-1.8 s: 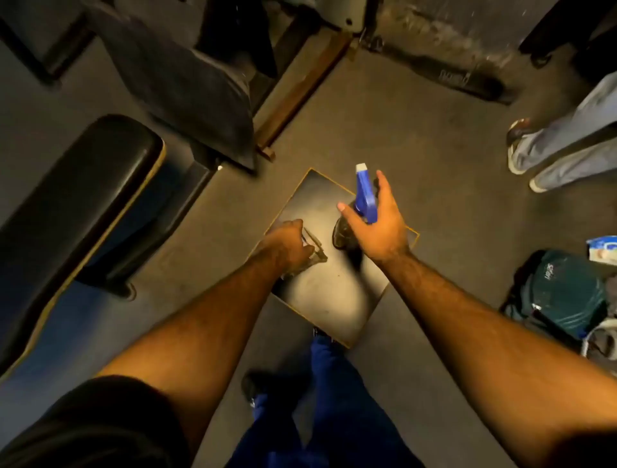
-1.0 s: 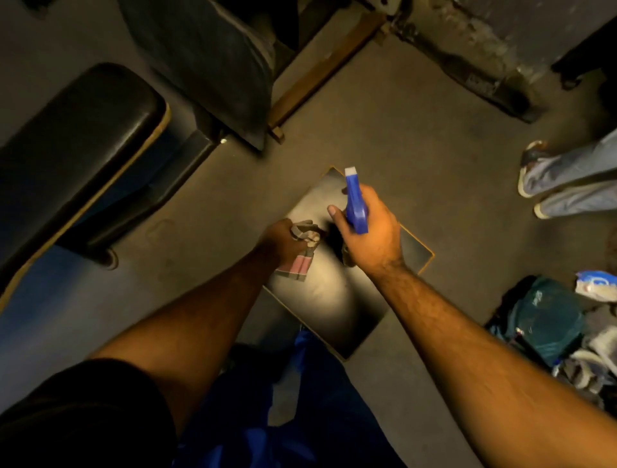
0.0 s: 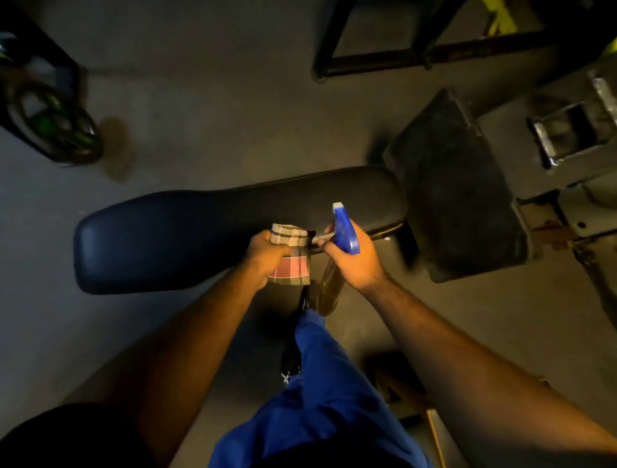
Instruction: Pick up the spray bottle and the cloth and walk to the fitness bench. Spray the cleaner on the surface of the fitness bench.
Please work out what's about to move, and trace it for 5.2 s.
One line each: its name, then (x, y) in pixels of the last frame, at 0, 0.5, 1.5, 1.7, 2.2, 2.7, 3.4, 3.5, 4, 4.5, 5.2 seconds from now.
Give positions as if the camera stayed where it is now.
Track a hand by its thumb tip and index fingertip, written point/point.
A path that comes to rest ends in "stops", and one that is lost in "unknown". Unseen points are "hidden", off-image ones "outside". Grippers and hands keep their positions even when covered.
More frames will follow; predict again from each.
spray bottle with blue trigger head: (335, 262) (311, 204) (282, 209) (252, 218) (156, 231) (126, 239) (146, 238) (155, 237) (186, 240) (224, 241) (238, 282)
folded plaid cloth: (290, 255) (276, 197) (274, 205) stops
left hand: (290, 247)/(286, 236) (281, 195)/(281, 190) (254, 203)/(238, 201) (220, 210)/(209, 205) (125, 235)/(105, 229) (123, 247)/(98, 243) (145, 244)/(123, 234) (157, 244)/(136, 235) (180, 244)/(160, 231) (197, 241)/(174, 231) (193, 244)/(172, 232)
right hand: (318, 243)/(324, 233) (298, 188)/(299, 185) (257, 186)/(257, 182) (222, 194)/(223, 192) (117, 218)/(118, 213) (82, 232)/(81, 229) (102, 222)/(110, 220) (111, 219)/(120, 218) (146, 218)/(158, 214) (190, 213)/(204, 211) (211, 249)/(222, 250)

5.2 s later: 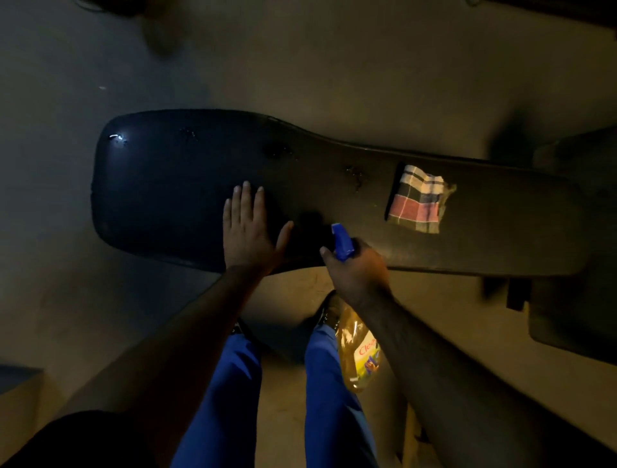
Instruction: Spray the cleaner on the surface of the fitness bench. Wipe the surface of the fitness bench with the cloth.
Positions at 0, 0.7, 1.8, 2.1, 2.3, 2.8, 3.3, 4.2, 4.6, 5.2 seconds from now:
spray bottle with blue trigger head: (354, 317) (249, 288) (256, 332) (288, 322) (330, 318) (539, 269) (564, 209) (560, 226) stops
folded plaid cloth: (419, 199) (419, 199) (419, 199) (419, 199) (419, 199) (419, 199) (419, 199) (419, 199) (424, 192) (401, 166)
left hand: (288, 221)/(256, 189) (157, 218)/(119, 193) (196, 259)/(165, 224) (216, 257)/(179, 225) (293, 264)/(272, 229) (521, 247)/(504, 213) (581, 238)/(573, 201) (537, 258)/(519, 230) (444, 206)/(430, 201) (357, 197)/(345, 174)
right hand: (323, 247)/(333, 249) (181, 229)/(196, 231) (188, 276)/(201, 274) (229, 276)/(242, 270) (303, 282)/(308, 278) (595, 252)/outside (609, 208)/outside (584, 260)/(581, 259) (460, 212)/(458, 208) (386, 172)/(398, 146)

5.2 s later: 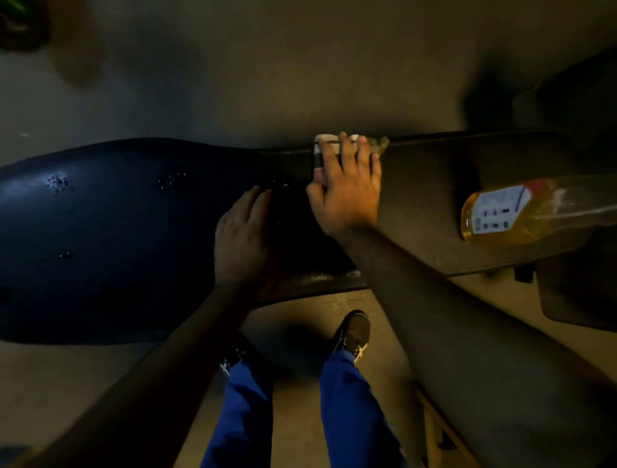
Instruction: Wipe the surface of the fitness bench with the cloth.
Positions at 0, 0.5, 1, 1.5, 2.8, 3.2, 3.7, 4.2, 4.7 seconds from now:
folded plaid cloth: (342, 162) (286, 208) (296, 162) (281, 180) (322, 227) (338, 230) (261, 261) (278, 228) (227, 220)
left hand: (277, 221)/(264, 192) (225, 222)/(199, 184) (203, 217)/(180, 179) (189, 222)/(168, 188) (222, 243)/(209, 211) (221, 243)/(208, 210) (192, 257)/(178, 220) (138, 243)/(124, 210) (112, 225)/(93, 189)
right hand: (312, 179)/(326, 142) (263, 242)/(260, 198) (257, 184)/(272, 146) (247, 203)/(252, 164) (302, 263)/(304, 224) (300, 249)/(319, 220) (238, 302)/(231, 265) (230, 252)/(248, 219) (190, 248)/(190, 210)

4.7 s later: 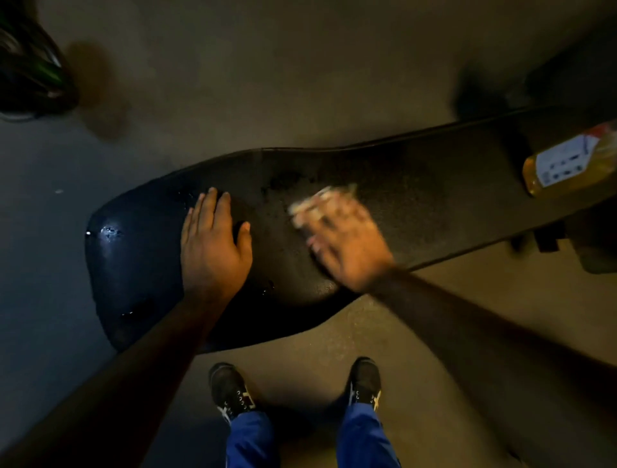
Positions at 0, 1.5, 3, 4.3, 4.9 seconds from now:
folded plaid cloth: (325, 215) (302, 163) (351, 247) (250, 181) (204, 167)
left hand: (244, 225)/(222, 197) (234, 225)/(215, 198) (230, 255)/(221, 226) (169, 249)/(148, 221) (162, 249)/(138, 222)
right hand: (317, 236)/(308, 203) (277, 173)/(286, 143) (323, 258)/(338, 229) (237, 207)/(234, 172) (198, 184)/(187, 159)

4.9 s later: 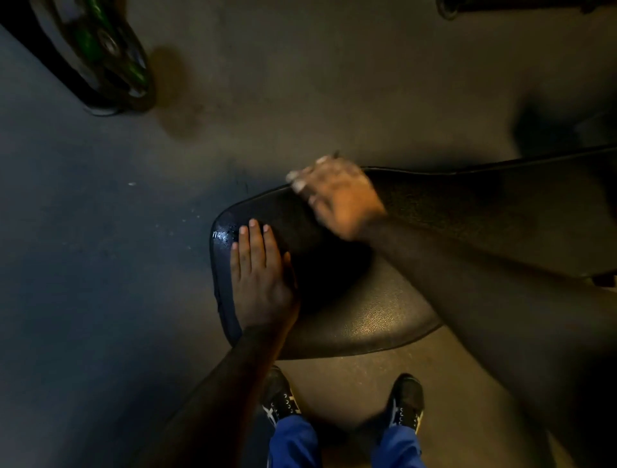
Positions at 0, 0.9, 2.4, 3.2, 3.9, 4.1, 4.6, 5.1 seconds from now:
folded plaid cloth: (320, 180) (324, 246) (336, 250) (270, 210) (258, 204) (250, 231) (234, 294) (275, 276)
left hand: (284, 255)/(261, 228) (281, 256)/(262, 228) (257, 305)/(240, 268) (249, 304)/(231, 267) (255, 316)/(231, 283) (265, 330)/(230, 298) (218, 361)/(210, 329) (200, 363)/(196, 334)
right hand: (316, 196)/(302, 172) (320, 286)/(303, 251) (314, 267)/(322, 230) (261, 232)/(256, 199) (244, 232)/(235, 201) (249, 257)/(228, 227) (234, 334)/(208, 304) (260, 309)/(252, 271)

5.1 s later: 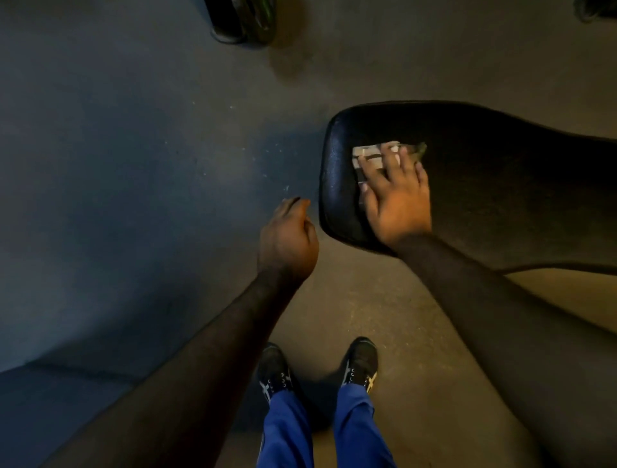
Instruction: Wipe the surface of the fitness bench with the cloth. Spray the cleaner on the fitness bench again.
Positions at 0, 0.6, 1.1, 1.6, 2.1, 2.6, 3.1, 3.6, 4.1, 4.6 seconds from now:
folded plaid cloth: (384, 167) (381, 183) (396, 132) (446, 107) (469, 158) (556, 179) (587, 202) (589, 167) outside outside
left hand: (303, 216)/(302, 197) (344, 187)/(335, 161) (386, 186)/(366, 150) (400, 168)/(377, 135) (440, 152)/(429, 122) (503, 187)/(494, 156) (569, 195)/(561, 166) (588, 215)/(569, 175) outside/(604, 196) outside
right hand: (361, 192)/(361, 161) (384, 210)/(366, 180) (384, 145)/(383, 116) (432, 105)/(433, 89) (471, 181)/(462, 152) (543, 191)/(551, 168) (597, 219)/(590, 190) (597, 183)/(586, 157) outside outside

